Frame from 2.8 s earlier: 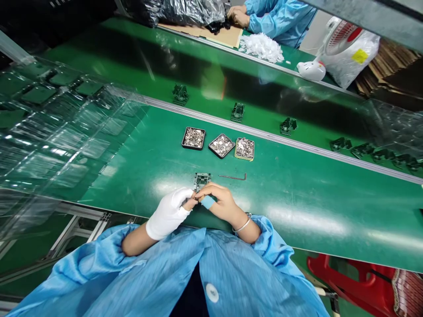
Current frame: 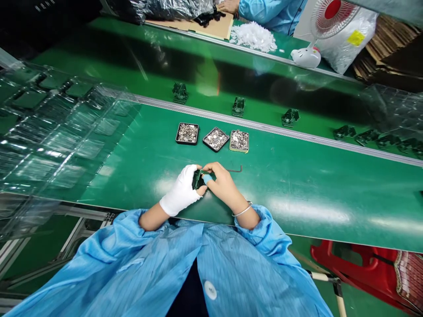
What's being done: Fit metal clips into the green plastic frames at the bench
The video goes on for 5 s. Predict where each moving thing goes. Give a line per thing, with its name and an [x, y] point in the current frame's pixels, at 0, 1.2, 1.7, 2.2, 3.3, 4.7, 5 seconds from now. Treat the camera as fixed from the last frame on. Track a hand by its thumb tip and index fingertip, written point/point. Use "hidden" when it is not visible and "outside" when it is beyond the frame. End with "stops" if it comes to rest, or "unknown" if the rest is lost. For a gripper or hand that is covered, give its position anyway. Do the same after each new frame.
left hand: [203, 184]/[201, 169] [187, 173]/[188, 171] unknown

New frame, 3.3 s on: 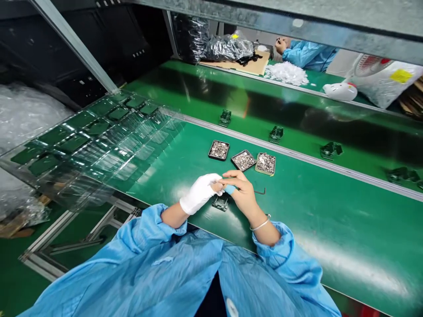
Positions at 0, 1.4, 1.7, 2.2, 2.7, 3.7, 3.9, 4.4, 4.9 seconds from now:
green plastic frame: [221, 202] [220, 198] [220, 199] [220, 199] [217, 207] [222, 195] [222, 195] [222, 193] [226, 187]
L-shaped metal hex key: [258, 192] [258, 192] [258, 192] [258, 192] [258, 192] [235, 192] [233, 190] [234, 189] [259, 191]
left hand: [225, 183]/[220, 189] [223, 203]/[223, 186] [223, 202]/[226, 187] [224, 206]/[225, 188] [218, 195]/[217, 199] [219, 202]/[219, 186] [219, 203]/[219, 187] [219, 203]/[218, 186] [217, 197]/[218, 177]
right hand: [222, 184]/[218, 183] [232, 196]/[229, 198] [231, 196]/[227, 197] [232, 198]/[226, 195] [227, 200]/[220, 199] [239, 198]/[231, 196] [239, 199]/[231, 196] [238, 201]/[231, 199] [231, 193]/[231, 194]

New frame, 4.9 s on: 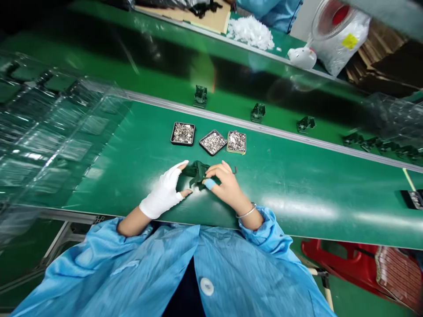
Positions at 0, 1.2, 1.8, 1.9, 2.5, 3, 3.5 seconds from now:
green plastic frame: [196, 174] [201, 184] stops
left hand: [190, 186]/[187, 165] [202, 162]/[202, 164] [202, 169]/[197, 175] [200, 169]/[198, 173] [197, 175]/[203, 172] [198, 174]/[202, 172] [199, 173]/[199, 161]
right hand: [203, 180]/[204, 180] [234, 147]/[231, 149] [206, 171]/[202, 170] [206, 171]/[203, 173] [206, 176]/[202, 175] [206, 175]/[202, 176] [205, 173]/[203, 168]

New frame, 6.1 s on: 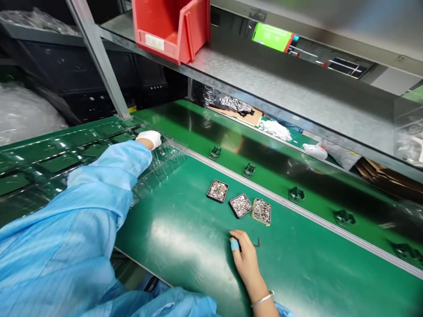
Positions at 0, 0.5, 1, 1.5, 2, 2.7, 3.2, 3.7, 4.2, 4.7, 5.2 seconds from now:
green plastic frame: hidden [191, 172] [223, 247] [221, 248] [221, 248] [221, 248] [221, 248] [213, 244] [215, 246] [218, 249] [218, 248]
left hand: [165, 141]/[162, 139] [183, 167]/[182, 170] [210, 206]/[207, 211] [212, 190]/[212, 192] [223, 203]/[218, 199] [224, 235]/[214, 245] [211, 244]/[210, 249] [215, 247]/[218, 229] [215, 251]/[218, 234] [216, 248]/[222, 235] [218, 242]/[221, 233]
right hand: [234, 241]/[227, 234] [228, 240]/[225, 228] [218, 258]/[220, 228] [224, 251]/[225, 226] [233, 240]/[232, 224] [222, 245]/[216, 240] [220, 254]/[213, 251] [231, 241]/[228, 243] [225, 248]/[221, 248] [227, 246]/[223, 245] [226, 246]/[222, 244]

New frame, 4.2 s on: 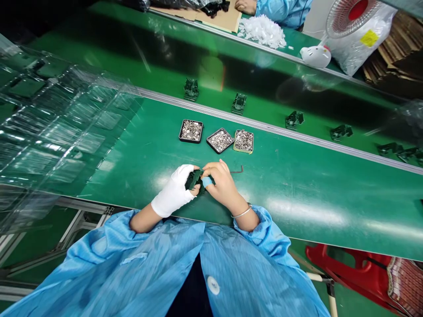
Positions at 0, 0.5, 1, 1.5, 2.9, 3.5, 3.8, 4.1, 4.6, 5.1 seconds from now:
left hand: [198, 183]/[198, 170] [197, 181]/[202, 169] [199, 176]/[202, 169] [199, 177]/[196, 163] [204, 166]/[202, 167] [203, 171]/[201, 175] [203, 175]/[199, 179] [199, 179]/[196, 165] [201, 180]/[202, 165] [201, 184]/[201, 168]
right hand: [206, 179]/[202, 180] [208, 177]/[203, 177] [208, 178]/[203, 177] [223, 151]/[217, 151] [206, 164]/[206, 162] [203, 176]/[207, 171] [202, 178]/[205, 175] [207, 175]/[209, 176] [210, 173]/[204, 175] [210, 175]/[202, 172]

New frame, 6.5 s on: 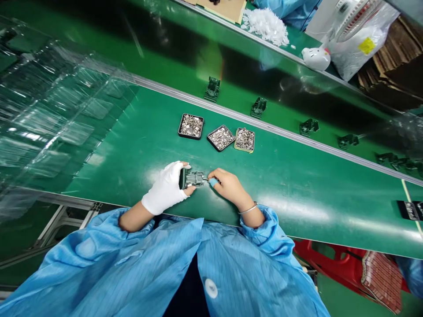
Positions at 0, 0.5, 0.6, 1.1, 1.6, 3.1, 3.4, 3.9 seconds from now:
green plastic frame: [192, 178] [191, 179] [191, 178] [191, 178] [194, 177] [203, 180] [203, 180] [198, 177]
L-shaped metal hex key: [206, 180] [203, 174] [204, 175] [204, 173] [238, 176] stops
left hand: [193, 184]/[188, 167] [190, 186]/[187, 170] [190, 186]/[187, 170] [190, 186]/[187, 170] [196, 188]/[188, 165] [196, 165]/[198, 156] [203, 168]/[199, 172] [195, 169]/[200, 164]
right hand: [216, 180]/[208, 179] [215, 180]/[206, 177] [216, 181]/[205, 178] [213, 184]/[203, 182] [207, 175]/[205, 177] [242, 148]/[236, 146] [208, 172]/[200, 170] [206, 171]/[200, 170]

